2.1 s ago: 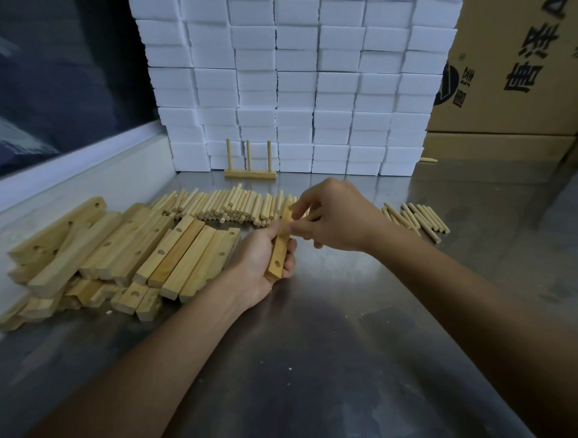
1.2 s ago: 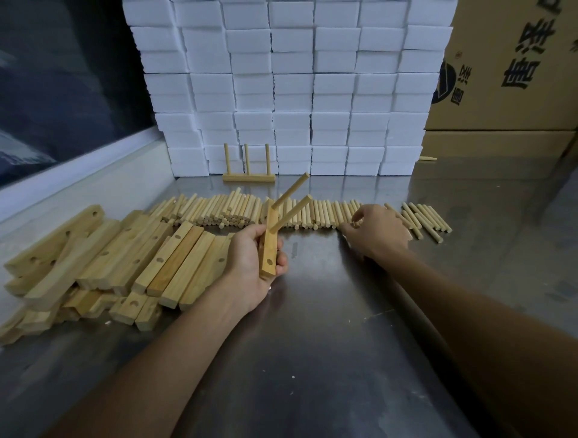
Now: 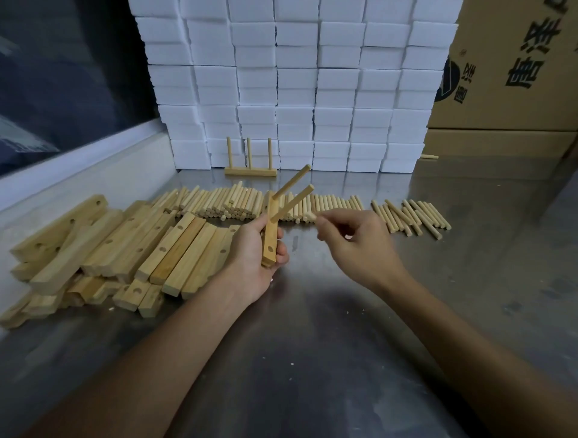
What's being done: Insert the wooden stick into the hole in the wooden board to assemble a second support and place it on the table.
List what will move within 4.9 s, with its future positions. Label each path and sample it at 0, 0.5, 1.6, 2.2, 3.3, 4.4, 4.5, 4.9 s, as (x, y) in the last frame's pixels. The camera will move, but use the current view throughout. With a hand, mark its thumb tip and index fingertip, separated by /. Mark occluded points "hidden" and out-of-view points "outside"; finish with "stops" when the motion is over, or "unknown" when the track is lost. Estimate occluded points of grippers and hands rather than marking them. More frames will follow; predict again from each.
wooden bar with holes: (271, 230) (271, 231) (270, 232) (270, 225) (283, 177) (243, 174) stops
thin wooden dowel: (323, 219) (299, 249) (292, 235) (295, 234) (307, 153) (265, 155) stops
left hand: (270, 215)/(284, 225) (268, 216)/(281, 230) (263, 218)/(286, 233) (263, 219)/(282, 231) (280, 235)/(280, 242) (284, 231)/(284, 230) (284, 230)/(284, 231) (282, 234)/(282, 239)
right hand: (318, 218)/(310, 223) (285, 250)/(279, 250) (276, 248)/(274, 252) (267, 252)/(274, 247) (309, 176)/(313, 171) (273, 178)/(274, 178) (274, 174)/(278, 172) (291, 173)/(295, 177)

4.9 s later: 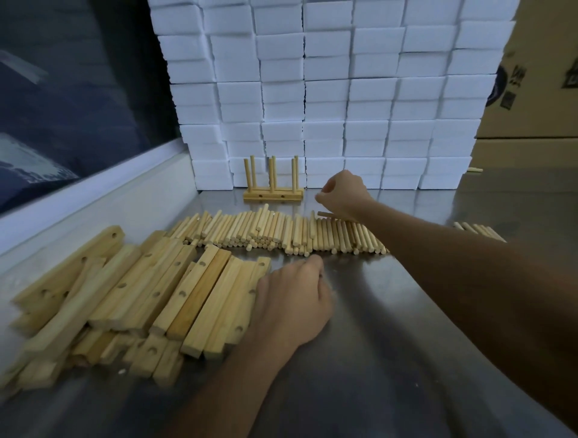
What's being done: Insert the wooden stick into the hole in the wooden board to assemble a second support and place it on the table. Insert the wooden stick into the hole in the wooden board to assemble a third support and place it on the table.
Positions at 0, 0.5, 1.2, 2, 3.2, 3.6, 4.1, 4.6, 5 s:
wooden bar with holes: (248, 300) (248, 300) (270, 285) (293, 268) (302, 269) (322, 278) (328, 287) (308, 273) (309, 268)
thin wooden dowel: hidden hidden hidden hidden (365, 242) (364, 247) (365, 255) (360, 251) (359, 233)
left hand: (320, 271)/(320, 276) (294, 264)/(290, 254) (267, 270)/(266, 274) (284, 243)/(286, 232) (305, 250)/(297, 240) (329, 250)/(323, 265) (334, 255)/(334, 262) (307, 249)/(319, 255) (305, 253)/(320, 246)
right hand: (322, 194)/(326, 198) (364, 224)/(361, 228) (370, 246)/(369, 252) (357, 233)/(361, 235) (369, 233)/(371, 241) (365, 248)/(353, 250) (357, 249)/(356, 261) (389, 228)/(378, 242) (369, 247)/(373, 245)

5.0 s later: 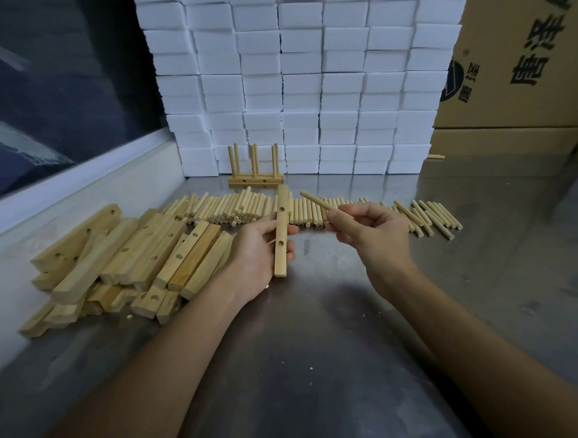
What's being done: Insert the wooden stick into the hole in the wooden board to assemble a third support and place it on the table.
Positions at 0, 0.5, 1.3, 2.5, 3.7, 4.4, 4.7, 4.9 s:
wooden bar with holes: (282, 231) (284, 233) (277, 240) (296, 248) (280, 243) (268, 238) stops
thin wooden dowel: (322, 203) (317, 217) (319, 217) (328, 224) (319, 211) (294, 195) stops
left hand: (280, 223)/(293, 217) (286, 225)/(295, 213) (279, 226)/(289, 200) (302, 225)/(305, 206) (282, 221)/(283, 212) (269, 225)/(281, 228) (272, 225)/(283, 228) (273, 222)/(281, 229)
right hand: (330, 213)/(334, 212) (326, 225)/(333, 226) (329, 224)/(334, 226) (334, 228)/(335, 244) (352, 198)/(339, 212) (342, 218)/(352, 216) (355, 210)/(357, 217) (368, 194)/(365, 196)

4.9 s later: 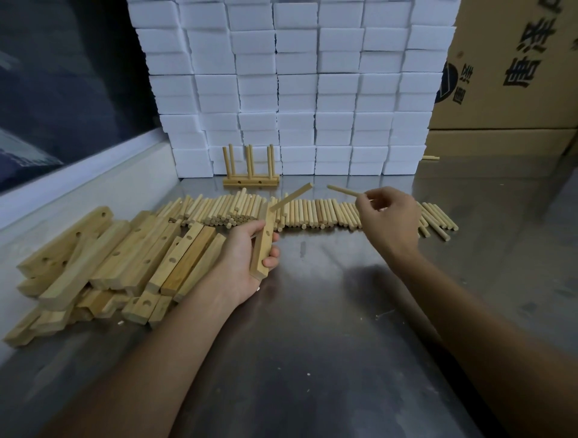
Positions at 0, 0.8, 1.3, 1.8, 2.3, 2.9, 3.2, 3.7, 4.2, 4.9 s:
wooden bar with holes: (265, 239) (263, 240) (263, 240) (267, 241) (278, 245) (280, 247) (281, 249) (283, 246) (283, 245) (265, 235)
thin wooden dowel: (292, 196) (290, 197) (289, 197) (300, 199) (314, 203) (317, 210) (321, 214) (323, 215) (321, 213) (271, 184)
thin wooden dowel: (349, 191) (363, 212) (335, 214) (315, 226) (311, 238) (301, 242) (297, 242) (298, 243) (314, 240) (275, 203)
left hand: (269, 224)/(277, 231) (269, 221)/(276, 229) (268, 224)/(276, 231) (270, 224)/(280, 230) (278, 227)/(294, 229) (279, 230)/(295, 230) (281, 232)/(296, 228) (280, 230)/(286, 220) (283, 223)/(295, 228) (258, 224)/(277, 228)
right hand: (364, 196)/(362, 197) (358, 203)/(350, 199) (348, 202)/(343, 209) (322, 227)/(311, 222) (300, 238)/(293, 231) (293, 235)/(294, 242) (298, 235)/(295, 251) (300, 233)/(300, 254) (297, 232)/(299, 243) (328, 237)/(331, 243)

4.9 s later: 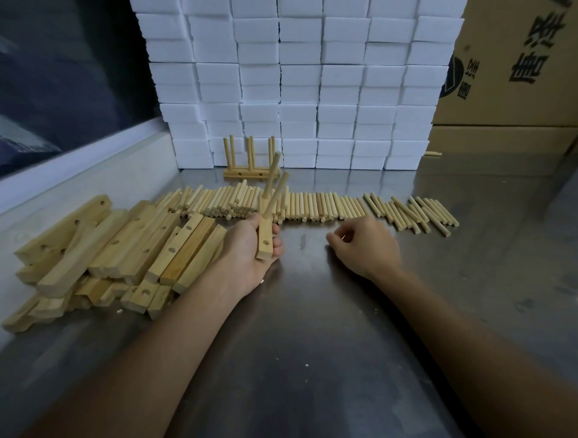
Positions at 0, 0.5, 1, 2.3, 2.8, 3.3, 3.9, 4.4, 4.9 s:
wooden bar with holes: (266, 228) (264, 228) (266, 228) (268, 228) (267, 227) (272, 227) (277, 229) stops
thin wooden dowel: (272, 175) (279, 177) (283, 178) (288, 180) (287, 179) (297, 180) (304, 188) stops
thin wooden dowel: (276, 195) (283, 197) (286, 198) (288, 200) (288, 198) (297, 203) (305, 211) stops
thin wooden dowel: hidden hidden hidden (364, 201) (339, 218) (302, 241) (299, 243) (290, 246) (287, 247)
left hand: (259, 216)/(277, 220) (266, 223)/(278, 221) (267, 221)/(279, 222) (266, 219)/(279, 222) (265, 218)/(279, 222) (272, 217)/(282, 225) (280, 218)/(292, 217) stops
right hand: (329, 230)/(331, 236) (320, 212)/(336, 207) (332, 211)/(338, 214) (365, 192)/(352, 202) (350, 197)/(344, 208) (300, 237)/(295, 236) (290, 246)/(288, 240) (284, 243)/(286, 251) (284, 239)/(292, 258)

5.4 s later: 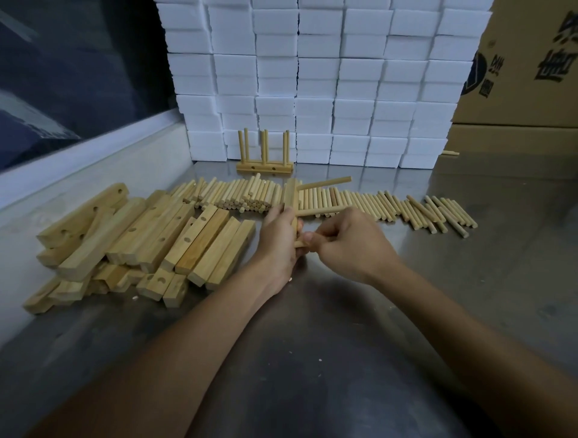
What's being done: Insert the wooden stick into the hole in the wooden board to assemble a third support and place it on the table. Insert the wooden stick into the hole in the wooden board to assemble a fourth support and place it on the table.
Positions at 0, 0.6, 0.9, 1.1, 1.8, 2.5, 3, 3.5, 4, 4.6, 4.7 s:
wooden bar with holes: (291, 219) (294, 216) (293, 213) (296, 211) (269, 170) (258, 171) stops
thin wooden dowel: (324, 183) (297, 170) (282, 167) (283, 169) (249, 149) (239, 148) stops
thin wooden dowel: (322, 210) (317, 195) (311, 184) (312, 183) (270, 147) (260, 149) stops
thin wooden dowel: (307, 243) (339, 220) (343, 196) (344, 192) (292, 144) (282, 151) stops
wooden bar with holes: (215, 251) (215, 251) (215, 251) (215, 251) (215, 251) (215, 251) (215, 251) (215, 251) (211, 252) (273, 229) (277, 217)
left hand: (289, 209)/(301, 208) (295, 213)/(298, 212) (298, 218)/(295, 205) (298, 215)/(296, 208) (290, 223)/(290, 226) (292, 220)/(290, 219) (292, 223)/(290, 226) (295, 222)/(292, 227) (257, 225)/(254, 231) (284, 231)/(291, 203) (286, 213)/(288, 187)
right hand: (305, 233)/(314, 253) (336, 216)/(349, 198) (327, 218)/(333, 219) (332, 218)/(331, 223) (294, 161)/(298, 166) (286, 167)/(290, 164) (301, 161)/(304, 165) (332, 186)/(331, 192) (344, 208)/(340, 213) (348, 206)/(345, 211) (348, 207)/(344, 211)

